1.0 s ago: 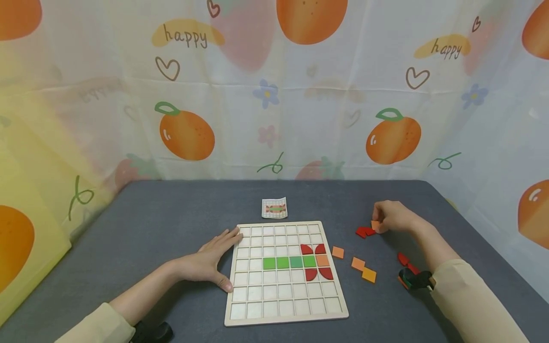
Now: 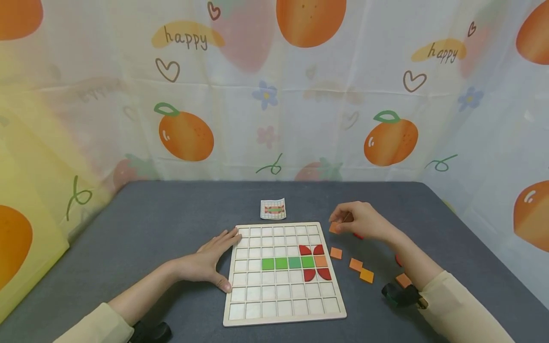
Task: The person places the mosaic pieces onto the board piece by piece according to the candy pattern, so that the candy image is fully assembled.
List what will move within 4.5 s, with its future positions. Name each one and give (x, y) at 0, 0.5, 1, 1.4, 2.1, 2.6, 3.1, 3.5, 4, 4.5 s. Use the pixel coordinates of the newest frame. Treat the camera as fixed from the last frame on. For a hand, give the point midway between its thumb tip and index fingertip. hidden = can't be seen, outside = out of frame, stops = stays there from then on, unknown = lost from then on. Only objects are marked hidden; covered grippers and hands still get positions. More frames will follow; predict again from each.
orange square tile: (335, 228) (307, 251) (296, 271) (296, 276) stops
right hand: (328, 226) (299, 247) (289, 266) (289, 271) (289, 273) (288, 264) (297, 251) (306, 246) (321, 242) (330, 245)

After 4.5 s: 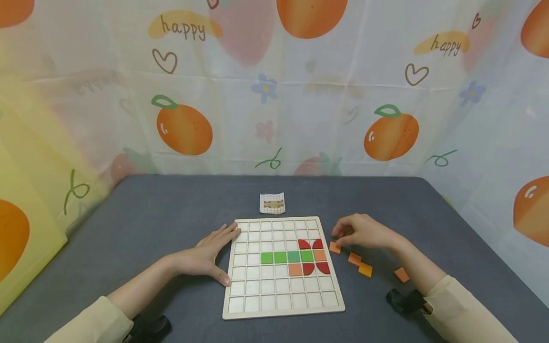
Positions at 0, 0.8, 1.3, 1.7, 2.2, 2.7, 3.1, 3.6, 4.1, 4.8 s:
orange square tile: (335, 248) (335, 244) (332, 237) (316, 239) (295, 251) (283, 264) (282, 271) stops
right hand: (329, 240) (329, 244) (323, 236) (306, 237) (285, 247) (276, 260) (275, 266) (275, 268) (275, 266) (295, 250)

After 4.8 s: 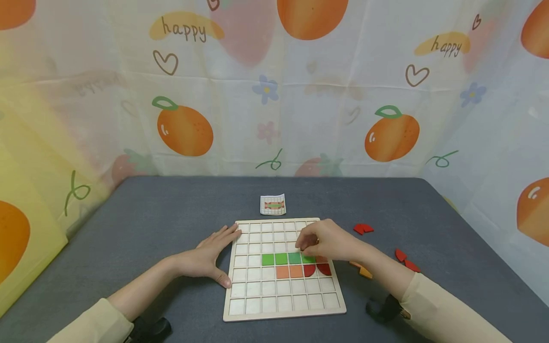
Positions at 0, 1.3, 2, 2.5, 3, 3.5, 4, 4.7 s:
orange square tile: (355, 264) (355, 260) (353, 252) (348, 244) (334, 239) (313, 236) (294, 242) (293, 246)
right hand: (296, 251) (349, 257) (348, 252) (341, 243) (323, 238) (302, 233) (286, 237) (284, 243)

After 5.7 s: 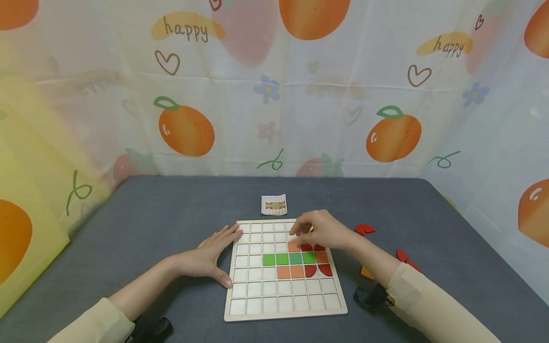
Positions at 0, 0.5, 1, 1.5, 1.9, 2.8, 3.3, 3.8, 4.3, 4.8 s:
yellow-orange square tile: (366, 273) (366, 273) (366, 273) (366, 273) (366, 273) (362, 263) (353, 253) (330, 245) (307, 242) (286, 232)
right hand: (288, 239) (301, 237) (322, 240) (336, 251) (352, 263) (356, 264) (344, 252) (320, 242) (298, 239) (278, 230)

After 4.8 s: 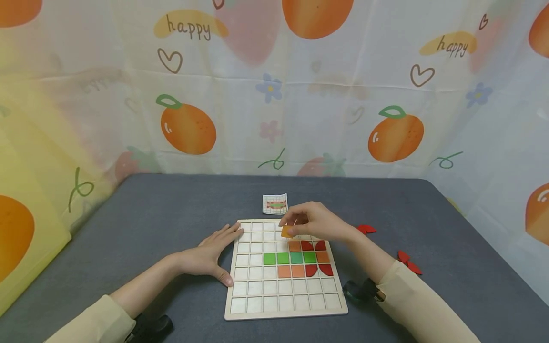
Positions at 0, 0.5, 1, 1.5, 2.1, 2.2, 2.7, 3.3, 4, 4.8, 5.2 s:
yellow-orange square tile: (287, 232) (281, 242) (282, 246) stops
red quarter-circle tile: (403, 256) (403, 256) (403, 256) (403, 256) (403, 256) (403, 256) (403, 256) (403, 256) (403, 256) (403, 251) (396, 243)
right hand: (279, 229) (273, 238) (275, 243) (275, 244) (278, 228) (282, 226) (310, 221) (348, 234) (376, 248) (391, 252) (383, 249)

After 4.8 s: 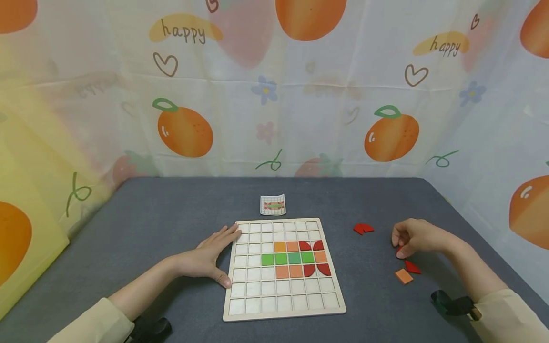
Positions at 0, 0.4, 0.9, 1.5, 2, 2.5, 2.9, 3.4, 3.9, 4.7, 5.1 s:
red quarter-circle tile: (399, 250) (392, 242) (365, 239) (328, 236) (299, 234) (274, 233) (267, 244) stops
right hand: (388, 250) (380, 248) (356, 245) (320, 240) (293, 231) (269, 231) (261, 241) (263, 245) (263, 246) (261, 240) (275, 224)

